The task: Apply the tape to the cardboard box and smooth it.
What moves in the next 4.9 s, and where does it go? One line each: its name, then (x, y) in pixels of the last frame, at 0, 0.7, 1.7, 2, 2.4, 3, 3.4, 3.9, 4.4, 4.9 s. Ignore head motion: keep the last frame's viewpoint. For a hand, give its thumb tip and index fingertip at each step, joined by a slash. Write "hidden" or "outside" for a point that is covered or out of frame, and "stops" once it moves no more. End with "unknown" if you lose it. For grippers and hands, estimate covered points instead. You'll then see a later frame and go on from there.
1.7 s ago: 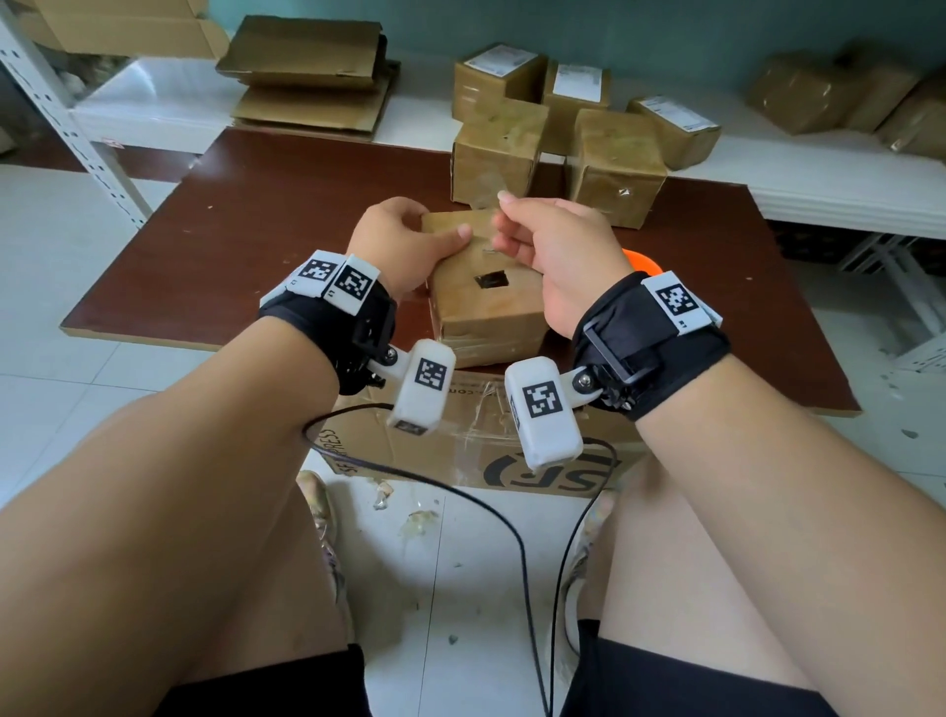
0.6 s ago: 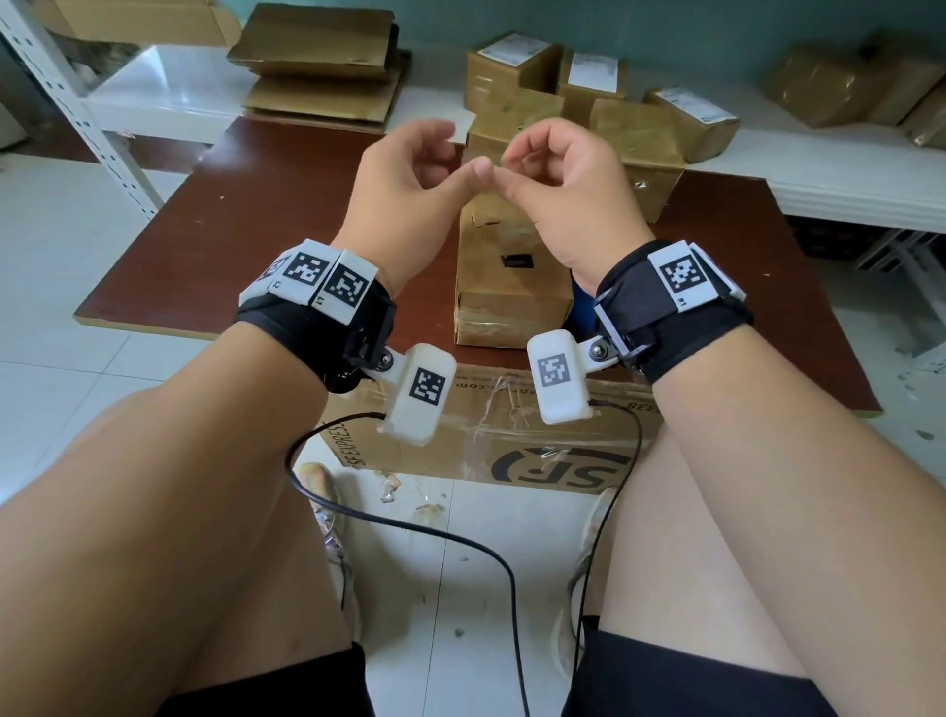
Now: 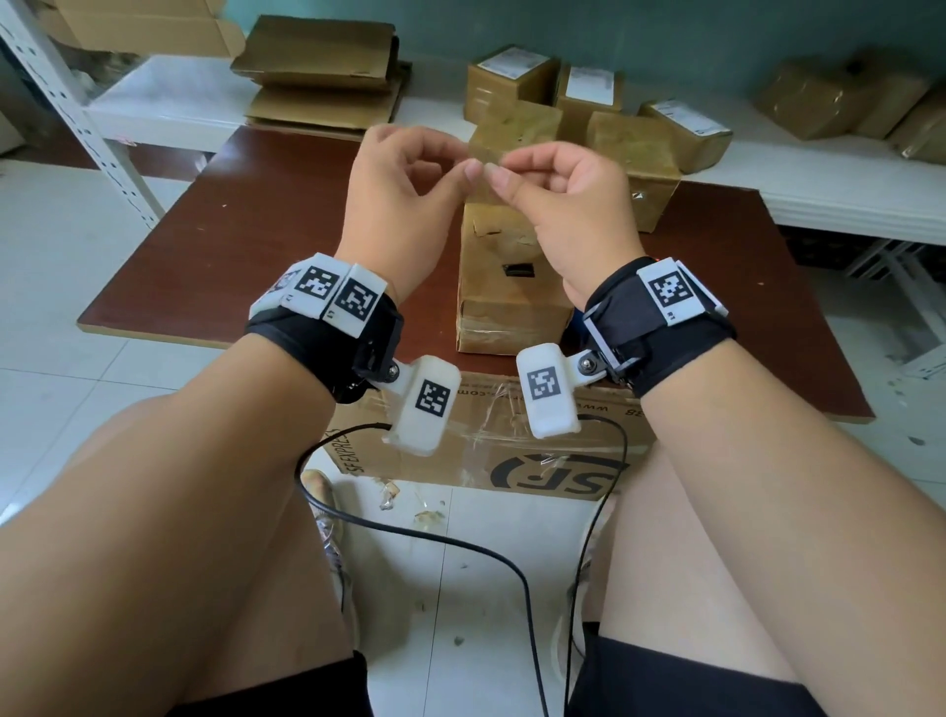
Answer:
small cardboard box with black mark: (511, 281) (511, 281) (511, 281) (511, 281) (511, 281) (511, 281) (511, 281) (508, 240) (510, 185) (508, 152)
short piece of clear tape: (483, 172) (487, 177) (481, 205) (483, 209) (484, 212) (485, 214) (486, 216) (482, 195) (481, 140) (482, 119)
left hand: (473, 163)/(460, 139) (474, 163)/(460, 142) (461, 210)/(458, 219) (466, 211)/(443, 202) (469, 214)/(443, 203) (462, 215)/(444, 206) (462, 219)/(446, 210) (454, 189)/(469, 218) (483, 157)/(471, 135) (476, 122)/(415, 103)
right hand: (496, 178)/(508, 171) (502, 167)/(510, 179) (488, 198)/(512, 188) (486, 201)/(520, 192) (487, 207)/(523, 196) (487, 210)/(522, 199) (484, 215)/(520, 198) (498, 181)/(550, 145) (495, 133)/(582, 79) (508, 108)/(573, 84)

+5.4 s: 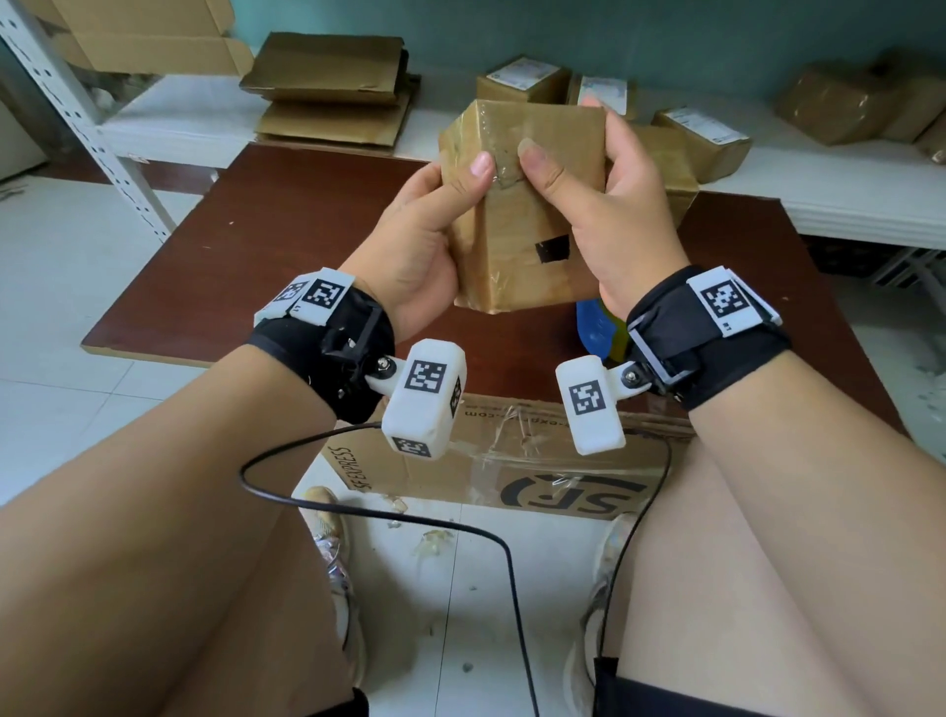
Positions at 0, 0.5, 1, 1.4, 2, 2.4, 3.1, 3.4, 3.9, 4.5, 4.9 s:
small cardboard box with black mark: (525, 207) (539, 217) (544, 225) (543, 219) (550, 230) (536, 236) (486, 221) (492, 226) (492, 214) (491, 183) (506, 187)
left hand: (491, 174)/(491, 179) (513, 171)/(501, 188) (491, 157)/(546, 194) (491, 145)/(529, 198) (512, 162)/(518, 202) (490, 153)/(509, 215) (425, 125)/(472, 203) (487, 134)/(469, 222) (482, 156)/(474, 204) (457, 90)/(453, 129) (509, 149)/(493, 142)
right hand: (522, 144)/(566, 114) (537, 152)/(573, 127) (544, 158)/(576, 133) (531, 151)/(585, 142) (544, 139)/(581, 163) (534, 158)/(564, 180) (467, 215)/(497, 174) (517, 166)/(512, 170) (531, 169)/(520, 159) (510, 156)/(511, 150) (539, 136)/(525, 162)

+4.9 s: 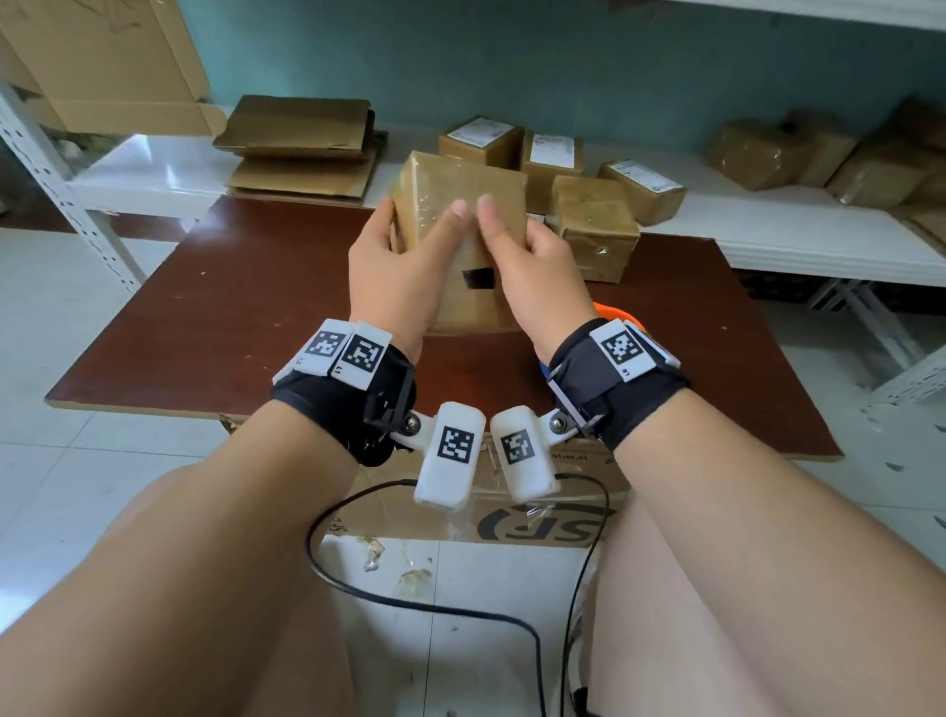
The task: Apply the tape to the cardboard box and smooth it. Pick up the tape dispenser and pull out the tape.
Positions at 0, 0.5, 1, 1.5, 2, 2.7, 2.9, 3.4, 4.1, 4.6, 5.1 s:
small cardboard box with black mark: (463, 241) (504, 291) (475, 301) (516, 266) (532, 224) (480, 253) (498, 241) (498, 266) (484, 305) (471, 309) (533, 299)
left hand: (463, 209)/(450, 202) (493, 220)/(472, 224) (406, 218)/(454, 249) (455, 221)/(412, 217) (433, 185)/(422, 184) (400, 175)/(402, 197) (464, 213)/(426, 174) (430, 188)/(377, 196) (449, 270)/(419, 290) (436, 281)/(421, 275) (484, 258)/(488, 236)
right hand: (489, 198)/(480, 216) (515, 225)/(504, 240) (440, 290)/(497, 220) (505, 230)/(527, 220) (501, 216)/(539, 188) (478, 227)/(503, 213) (542, 196)/(531, 210) (548, 219)/(538, 218) (488, 301)/(470, 261) (505, 323)/(504, 287) (564, 338)/(590, 315)

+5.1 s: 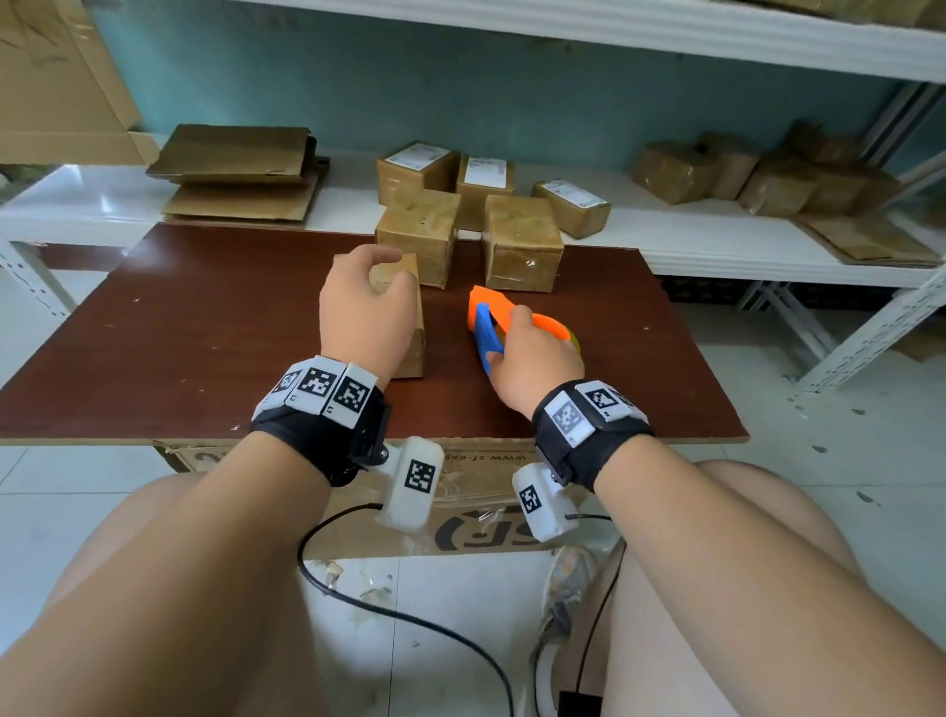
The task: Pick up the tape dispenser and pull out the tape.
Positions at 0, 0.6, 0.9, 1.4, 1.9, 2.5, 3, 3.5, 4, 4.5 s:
orange and blue tape dispenser: (514, 331) (533, 206) (480, 236) (380, 238) (238, 286) (336, 325) (362, 348) (381, 356) (431, 363) (521, 376)
long strip of clear tape: hidden hidden hidden hidden hidden hidden hidden hidden (367, 314) (313, 307)
left hand: (403, 272)/(409, 252) (414, 223)/(434, 235) (392, 234)/(428, 243) (354, 223)/(393, 233) (275, 198)/(366, 228) (349, 257)/(370, 284) (356, 285)/(380, 309) (360, 286)/(375, 312) (333, 276)/(346, 294) (133, 238)/(156, 253)
right hand: (493, 345)/(517, 322) (536, 236)/(519, 216) (498, 244)/(461, 239) (415, 241)/(411, 253) (348, 311)/(410, 342) (372, 352)/(462, 356) (392, 347)/(463, 370) (400, 367)/(485, 375) (439, 378)/(518, 379) (520, 398)/(588, 393)

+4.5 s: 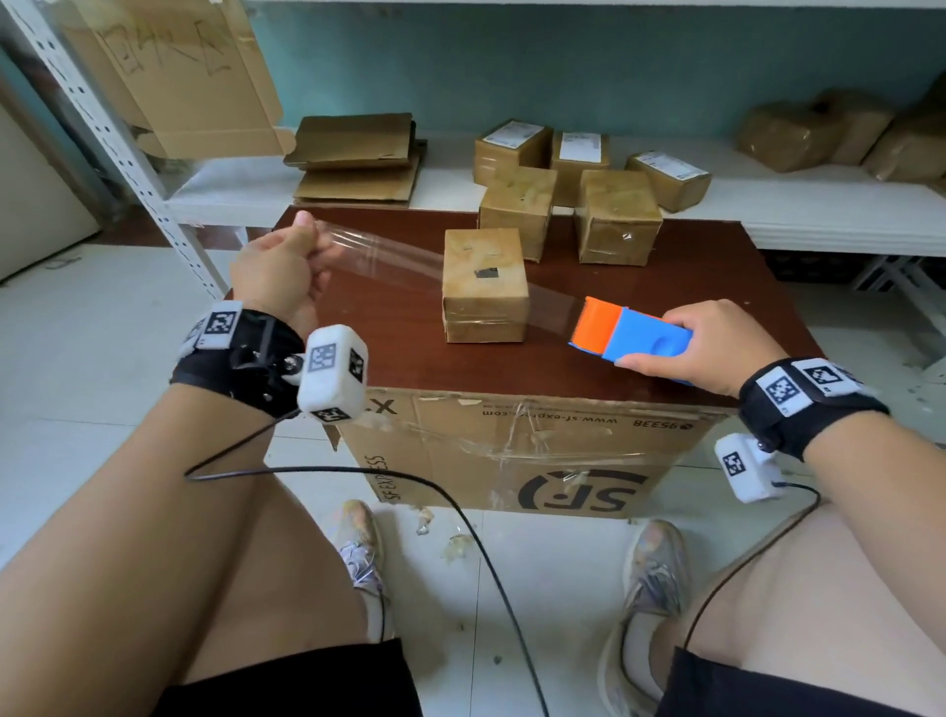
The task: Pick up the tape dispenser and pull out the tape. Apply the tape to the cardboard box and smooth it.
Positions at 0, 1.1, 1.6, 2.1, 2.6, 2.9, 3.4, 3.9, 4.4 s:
orange and blue tape dispenser: (633, 336) (596, 298) (605, 284) (597, 281) (649, 288) (655, 304) stops
long strip of clear tape: (443, 273) (502, 254) (556, 263) (562, 285) (467, 338) (513, 333) (521, 307) (493, 277) (474, 225)
left hand: (309, 216)/(324, 229) (456, 213)/(466, 256) (547, 267)/(529, 266) (567, 291)/(555, 291) (500, 262)/(481, 270) (520, 259)/(513, 273) (482, 228)/(486, 236) (392, 203)/(389, 211) (362, 184)/(354, 188)
right hand: (622, 361)/(688, 360) (578, 297)/(631, 326) (599, 268)/(640, 307) (594, 265)/(632, 303) (594, 264)/(639, 258) (538, 313)/(497, 304) (524, 394)/(513, 365) (588, 319)/(593, 316) (584, 233)/(585, 239)

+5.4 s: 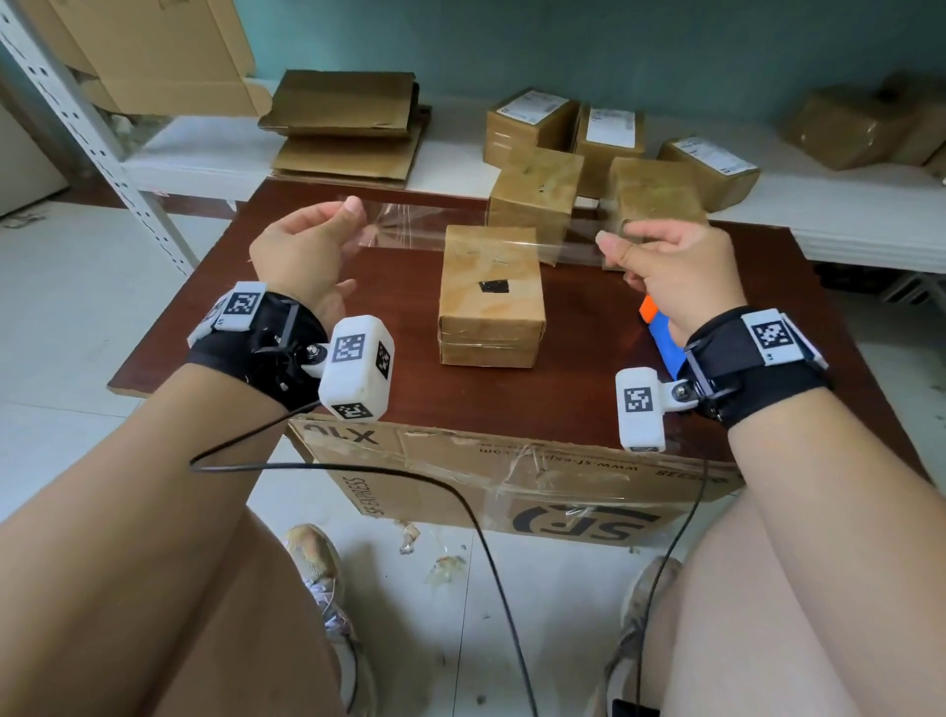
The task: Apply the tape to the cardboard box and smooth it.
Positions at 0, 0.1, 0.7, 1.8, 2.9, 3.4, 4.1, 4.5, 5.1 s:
small cardboard box with black mark: (491, 296) (491, 296) (491, 296) (491, 296) (491, 296) (491, 296) (491, 296) (503, 295) (505, 309)
long strip of clear tape: (480, 237) (478, 236) (464, 236) (484, 259) (487, 259) (489, 255) (495, 256) (500, 257) (502, 269)
left hand: (365, 201)/(356, 209) (358, 195)/(352, 207) (333, 192)/(332, 207) (357, 239)/(357, 253) (366, 270)/(366, 280) (387, 279)/(382, 295) (431, 298)/(435, 305) (435, 307)/(438, 311) (433, 319)/(446, 320)
right hand: (605, 231)/(620, 229) (599, 236)/(608, 251) (597, 233)/(598, 245) (607, 248)/(611, 255) (588, 274)/(590, 293) (572, 283)/(572, 311) (547, 305)/(551, 315) (546, 307)/(550, 316) (568, 321)/(561, 323)

